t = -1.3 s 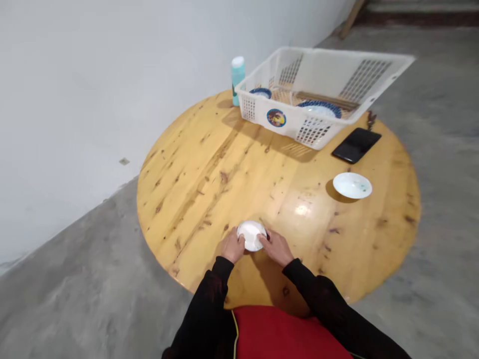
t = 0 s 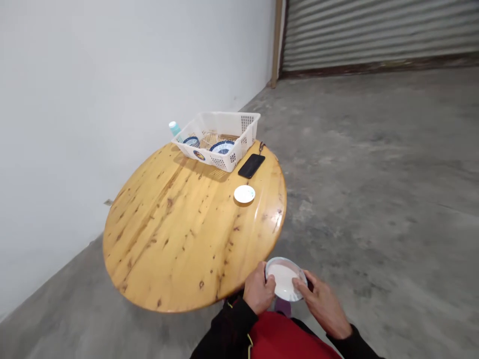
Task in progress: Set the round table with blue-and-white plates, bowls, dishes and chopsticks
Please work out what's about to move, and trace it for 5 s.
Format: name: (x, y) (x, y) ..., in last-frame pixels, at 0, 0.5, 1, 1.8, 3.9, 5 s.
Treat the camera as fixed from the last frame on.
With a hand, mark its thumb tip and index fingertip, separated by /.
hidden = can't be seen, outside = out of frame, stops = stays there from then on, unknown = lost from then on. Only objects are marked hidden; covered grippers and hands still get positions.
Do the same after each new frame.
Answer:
small white dish: (285, 278) (309, 252) (271, 200) (250, 193) (293, 154) (229, 115)
left hand: (270, 276)/(272, 273) (296, 251)/(295, 253) (263, 208)/(265, 210) (245, 201)/(241, 202) (286, 156)/(281, 163) (228, 124)/(228, 126)
right hand: (292, 276)/(289, 276) (314, 250)/(314, 255) (277, 201)/(277, 206) (257, 192)/(255, 195) (292, 158)/(287, 166) (230, 123)/(230, 125)

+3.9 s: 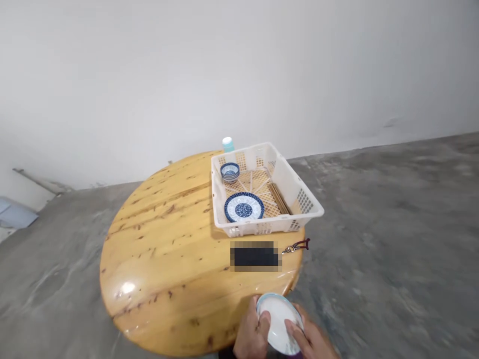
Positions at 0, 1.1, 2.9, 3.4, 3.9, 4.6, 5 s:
small white dish: (279, 322) (261, 184) hidden (256, 163) (249, 158) (254, 168) (253, 169)
left hand: (269, 310)/(271, 300) (258, 191)/(258, 191) unknown
right hand: (285, 318)/(280, 309) (261, 191)/(264, 190) unknown

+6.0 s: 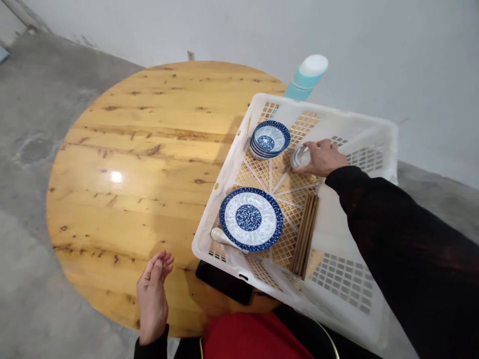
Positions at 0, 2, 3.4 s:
left hand: (162, 256)/(164, 254) (153, 277)/(161, 269) unknown

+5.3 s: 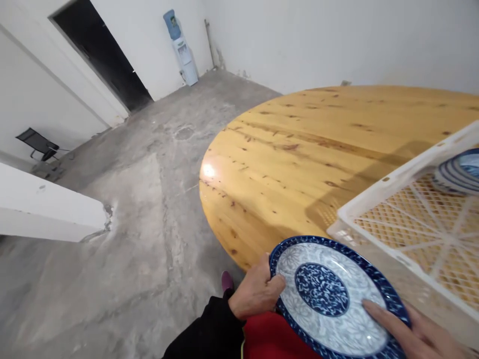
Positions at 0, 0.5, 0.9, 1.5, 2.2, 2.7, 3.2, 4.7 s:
blue-and-white plate: (329, 294) (195, 260) (196, 237) (232, 185) (265, 156) (278, 148) (281, 145) (244, 177)
left hand: (281, 276)/(286, 267) (177, 252)/(183, 248) (181, 230)/(186, 228) (221, 176)/(227, 175) (258, 149)/(263, 150) (271, 141)/(275, 141) (276, 136)/(277, 137) (243, 164)/(254, 164)

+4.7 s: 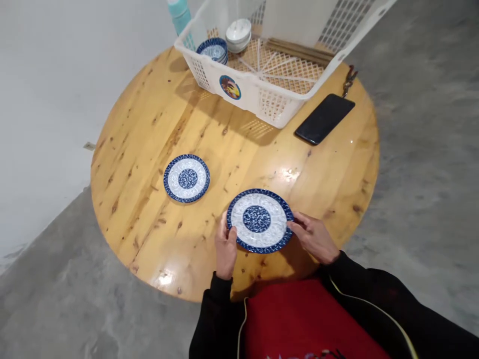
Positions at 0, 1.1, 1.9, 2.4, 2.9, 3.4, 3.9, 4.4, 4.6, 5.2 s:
blue-and-white plate: (258, 219) (264, 214) stops
left hand: (235, 227)/(229, 210) (239, 219)/(239, 201) (240, 218)/(241, 201) (240, 213)/(241, 199) unknown
right hand: (285, 223)/(282, 222) (290, 219)/(286, 219) (291, 219)/(286, 216) (290, 219)/(287, 220) (334, 234)/(330, 234) (351, 305)/(342, 294) (349, 351)/(335, 330) (297, 347)/(291, 332) (259, 346)/(254, 334) (229, 348)/(228, 336)

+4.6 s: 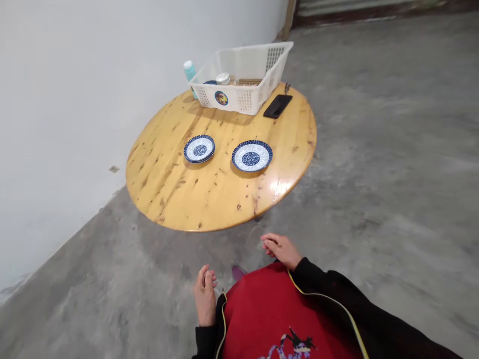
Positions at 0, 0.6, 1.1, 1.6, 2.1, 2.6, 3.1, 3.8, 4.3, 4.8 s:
blue-and-white plate: (199, 149) (199, 149) (199, 149) (199, 149) (199, 149) (200, 149) (191, 173) (187, 186) stops
left hand: (209, 269)/(210, 267) (195, 257)/(198, 254) (178, 209)/(181, 208) (179, 181)/(182, 181) (182, 154)/(185, 154) (186, 150)/(190, 147) (178, 175)/(182, 170) (175, 184)/(180, 179) (176, 186)/(181, 180) (177, 186)/(181, 183)
right hand: (265, 242)/(261, 242) (242, 252)/(240, 251) (209, 202)/(211, 203) (212, 177)/(214, 178) (217, 158)/(220, 158) (213, 153)/(215, 153) (200, 181)/(205, 184) (194, 194)/(200, 198) (196, 195)/(202, 199) (218, 199)/(223, 203)

